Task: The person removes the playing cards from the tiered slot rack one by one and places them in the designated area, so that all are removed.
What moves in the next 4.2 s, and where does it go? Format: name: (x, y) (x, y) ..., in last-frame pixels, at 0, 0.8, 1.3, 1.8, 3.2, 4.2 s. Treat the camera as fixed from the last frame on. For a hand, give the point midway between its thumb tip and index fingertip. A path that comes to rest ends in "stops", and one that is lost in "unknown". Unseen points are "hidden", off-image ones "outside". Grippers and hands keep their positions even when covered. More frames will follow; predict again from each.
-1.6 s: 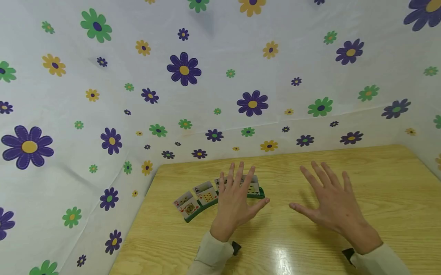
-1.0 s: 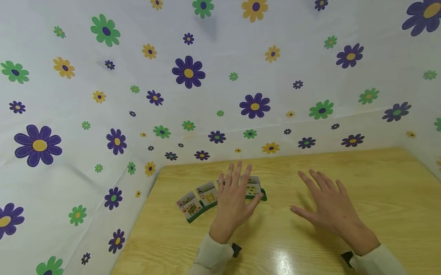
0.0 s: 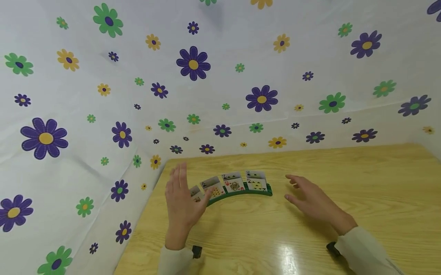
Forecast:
green curved card rack: (231, 194) (231, 194) (234, 193) (236, 193) (275, 188) (284, 187)
five of clubs card: (257, 185) (257, 185) (258, 185) (260, 184) (309, 184) (320, 187)
queen of hearts card: (234, 186) (234, 186) (235, 186) (238, 185) (282, 180) (293, 181)
ten of diamonds card: (215, 192) (215, 192) (215, 192) (217, 191) (260, 182) (269, 181)
jack of hearts card: (198, 199) (198, 199) (197, 203) (199, 201) (240, 189) (248, 187)
two of spades card: (256, 175) (256, 175) (256, 175) (259, 174) (310, 173) (322, 176)
left hand: (200, 174) (200, 206) (200, 208) (202, 206) (237, 197) (246, 194)
right hand: (283, 184) (272, 186) (266, 190) (269, 189) (317, 192) (329, 195)

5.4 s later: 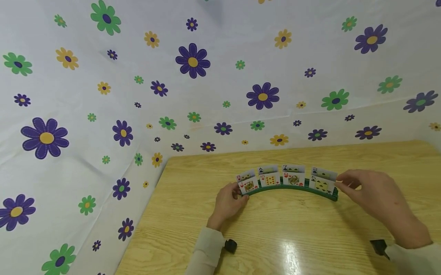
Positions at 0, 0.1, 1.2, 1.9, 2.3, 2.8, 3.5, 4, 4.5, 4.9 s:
five of clubs card: (322, 186) (322, 186) (306, 196) (286, 208) (281, 220) (281, 227) stops
right hand: (334, 183) (334, 183) (317, 191) (295, 202) (289, 208) (288, 211) (288, 211) (294, 188) (300, 175) (302, 179)

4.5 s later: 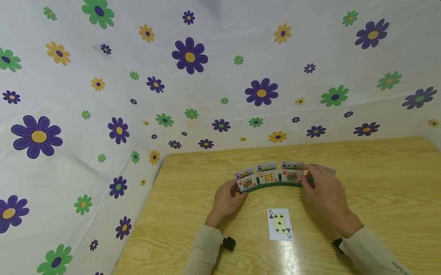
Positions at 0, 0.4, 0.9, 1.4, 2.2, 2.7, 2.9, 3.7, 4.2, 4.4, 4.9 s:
queen of hearts card: (292, 176) (292, 178) (296, 179) (299, 193) (303, 214) (302, 220) stops
right hand: (299, 172) (300, 176) (305, 178) (308, 185) (308, 198) (306, 203) (306, 204) (307, 207) (303, 203) (298, 196) (287, 180)

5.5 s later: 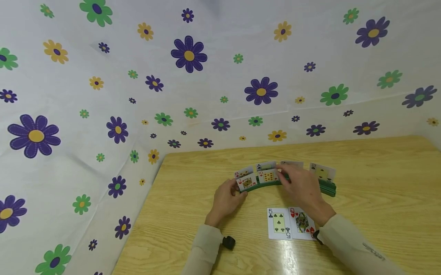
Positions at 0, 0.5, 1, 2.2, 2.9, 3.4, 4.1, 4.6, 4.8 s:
ten of diamonds card: (268, 176) (268, 177) (276, 178) (321, 200) (329, 215) (329, 220) (328, 222) (325, 215) (325, 215)
right hand: (275, 170) (275, 172) (284, 175) (324, 188) (331, 197) (330, 201) (330, 205) (323, 206) (311, 207)

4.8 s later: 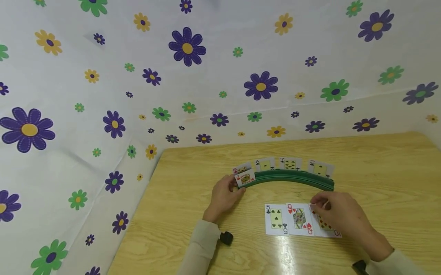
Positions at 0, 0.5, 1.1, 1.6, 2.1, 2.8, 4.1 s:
jack of hearts card: (245, 178) (245, 178) (245, 178) (245, 179) (245, 178) (263, 182) (322, 209)
right hand: (309, 203) (277, 184) (254, 170) (251, 172) (254, 172) (269, 171) (324, 189)

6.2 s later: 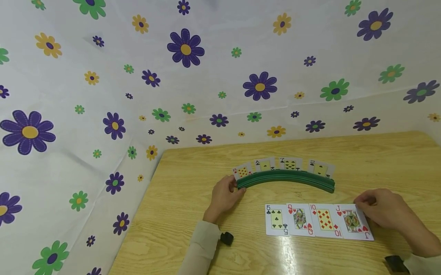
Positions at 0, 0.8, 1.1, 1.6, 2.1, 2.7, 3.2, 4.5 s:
two of spades card: (321, 169) (321, 169) (321, 169) (320, 170) (318, 171) (298, 203) (282, 233) (277, 261)
right hand: (353, 201) (344, 187) (334, 174) (329, 170) (330, 170) (309, 201) (290, 224) (282, 245)

